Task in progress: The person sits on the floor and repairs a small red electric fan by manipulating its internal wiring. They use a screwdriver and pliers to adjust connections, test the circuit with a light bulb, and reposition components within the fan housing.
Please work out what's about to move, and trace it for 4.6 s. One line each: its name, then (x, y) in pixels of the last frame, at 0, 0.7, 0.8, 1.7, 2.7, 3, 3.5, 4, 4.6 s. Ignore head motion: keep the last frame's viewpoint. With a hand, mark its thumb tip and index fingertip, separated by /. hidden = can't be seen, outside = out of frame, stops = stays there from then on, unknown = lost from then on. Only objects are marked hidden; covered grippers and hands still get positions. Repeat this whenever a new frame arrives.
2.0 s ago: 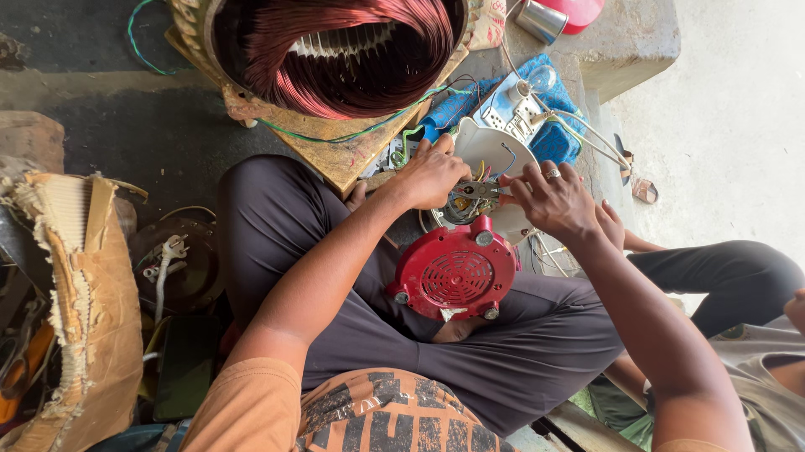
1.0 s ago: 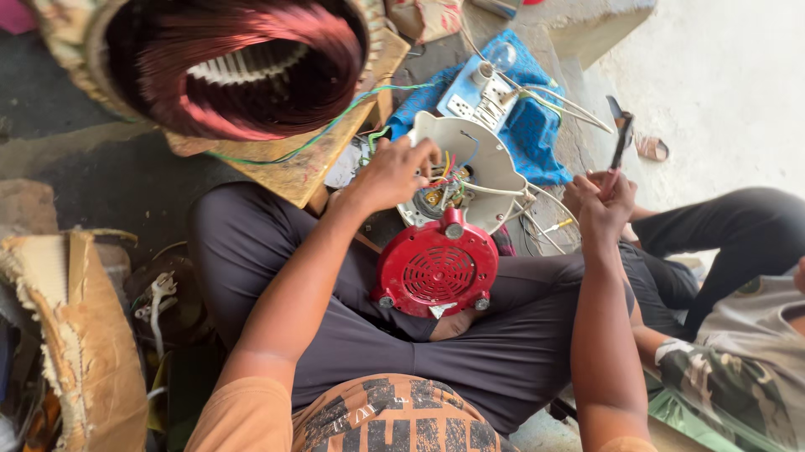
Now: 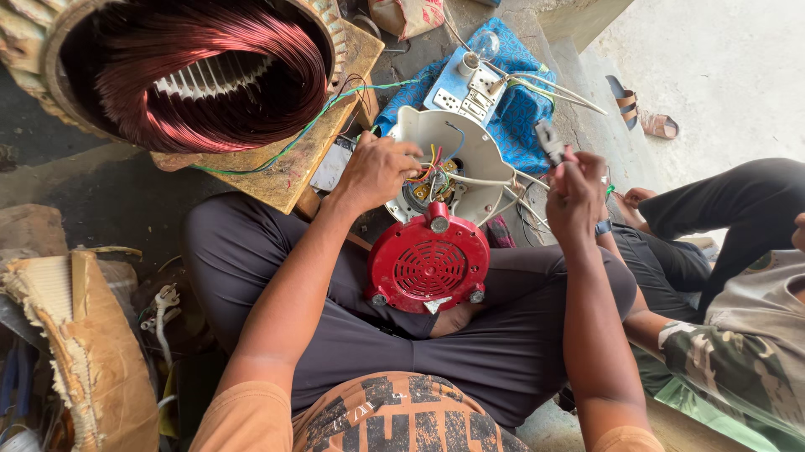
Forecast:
red-handled pliers: (556, 151) (492, 164) (488, 167) (559, 155) (546, 157) (551, 214) (499, 229) hidden hidden
bundle of coloured wires with small switch: (430, 171) (432, 171) (431, 171) (428, 173) (437, 176) (427, 172) (421, 174) (424, 168) (448, 174)
left hand: (415, 174)/(418, 176) (410, 162)/(417, 168) (409, 161)/(417, 167) (417, 170)/(413, 168) (449, 168)/(441, 159) (422, 159)/(423, 160) (407, 168)/(406, 152) (414, 158)/(403, 130) (439, 176)/(434, 151)
right hand: (555, 179)/(558, 171) (514, 189)/(503, 167) (510, 194)/(499, 172) (548, 190)/(542, 180) (553, 197)/(544, 189) (566, 240)/(559, 234) (507, 241)/(506, 229) (452, 198)/(449, 176) (487, 190)/(494, 193)

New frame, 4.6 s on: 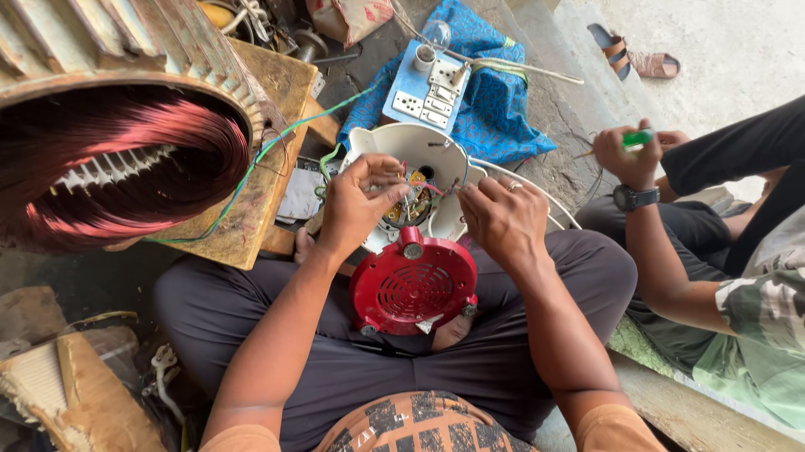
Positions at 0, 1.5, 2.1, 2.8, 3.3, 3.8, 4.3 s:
left hand: (407, 192)/(397, 165) (422, 196)/(416, 177) (422, 190)/(425, 171) (430, 203)/(431, 185) (425, 205)/(430, 193) (416, 210)/(422, 200) (421, 214)/(408, 196)
right hand: (459, 199)/(467, 201) (441, 190)/(436, 180) (449, 182)/(449, 162) (452, 201)/(452, 190) (449, 197)/(450, 190) (440, 207)/(444, 204) (438, 203)/(444, 208)

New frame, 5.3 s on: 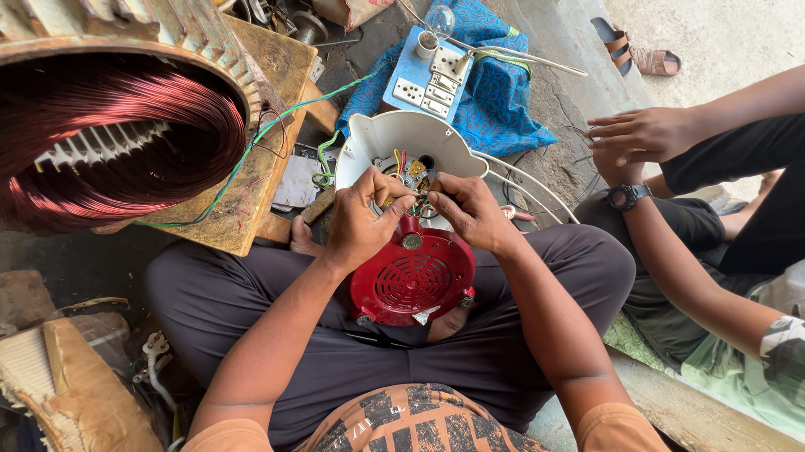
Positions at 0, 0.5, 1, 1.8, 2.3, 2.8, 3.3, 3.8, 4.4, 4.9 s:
white plug with power cord: hidden hidden hidden hidden (439, 85) (411, 87) stops
bundle of coloured wires with small switch: (415, 188) (414, 184) (402, 185) (397, 180) (403, 180) (402, 178) (403, 172) (404, 172) (400, 175) (398, 175)
left hand: (411, 197)/(383, 199) (413, 193)/(393, 176) (401, 201)/(387, 160) (378, 173)/(369, 158) (394, 185)/(383, 180) (407, 180)/(396, 183) (407, 178)/(397, 183) (406, 177)/(395, 183) stops
right hand: (430, 197)/(439, 206) (440, 204)/(445, 190) (489, 119)/(497, 113) (444, 147)/(446, 135) (429, 101)/(430, 73) (408, 103)/(411, 77) (411, 102)/(410, 84) (413, 105)/(408, 74) (414, 103)/(408, 81) (415, 106)/(408, 82)

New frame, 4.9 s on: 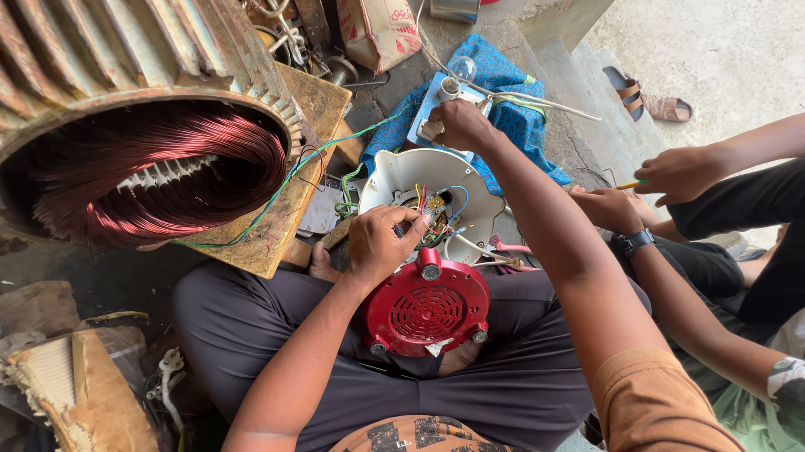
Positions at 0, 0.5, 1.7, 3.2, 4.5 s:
right hand: (437, 144)/(432, 122) (440, 143)/(432, 121) (463, 202)/(463, 196) (459, 193)/(462, 192) (462, 200)/(464, 199)

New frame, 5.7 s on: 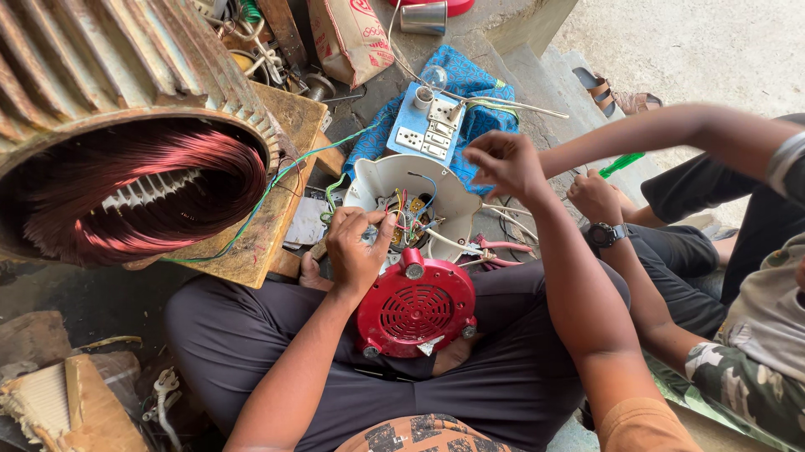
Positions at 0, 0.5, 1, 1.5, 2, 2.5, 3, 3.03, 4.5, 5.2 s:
blue socket test board with light bulb: (426, 124) (429, 122) (438, 126) (461, 141) (462, 140) (462, 142) (427, 134) (425, 137) stops
right hand: (464, 155)/(467, 154) (447, 114)/(463, 111) (464, 131)/(469, 128) (487, 149)/(484, 147) (462, 114)/(462, 88) (493, 123)/(508, 122) (448, 147)/(460, 131) (446, 146)/(458, 132) (402, 117)/(398, 100) (400, 126)/(387, 103)

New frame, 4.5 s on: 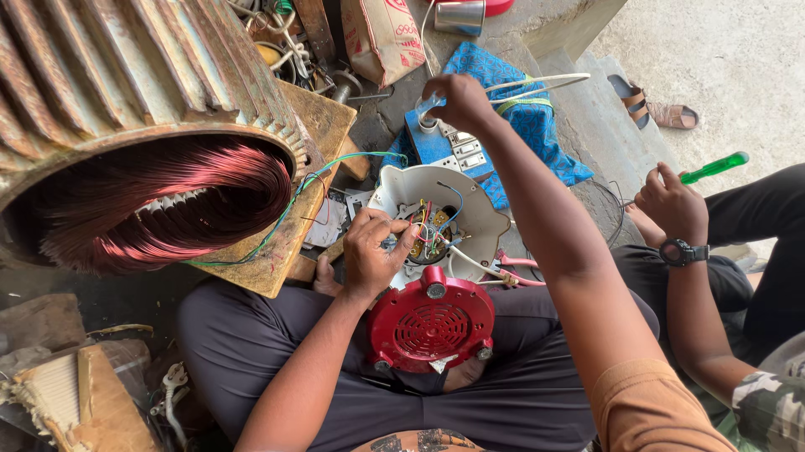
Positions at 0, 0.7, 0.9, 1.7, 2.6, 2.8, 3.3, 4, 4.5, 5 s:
right hand: (430, 116)/(427, 98) (427, 125)/(416, 100) (427, 125)/(415, 99) (491, 145)/(499, 136) (441, 205)/(438, 196) (444, 219)/(439, 212) (450, 220)/(442, 210) (453, 237)/(438, 225) (450, 228)/(444, 217) (449, 228)/(441, 222)

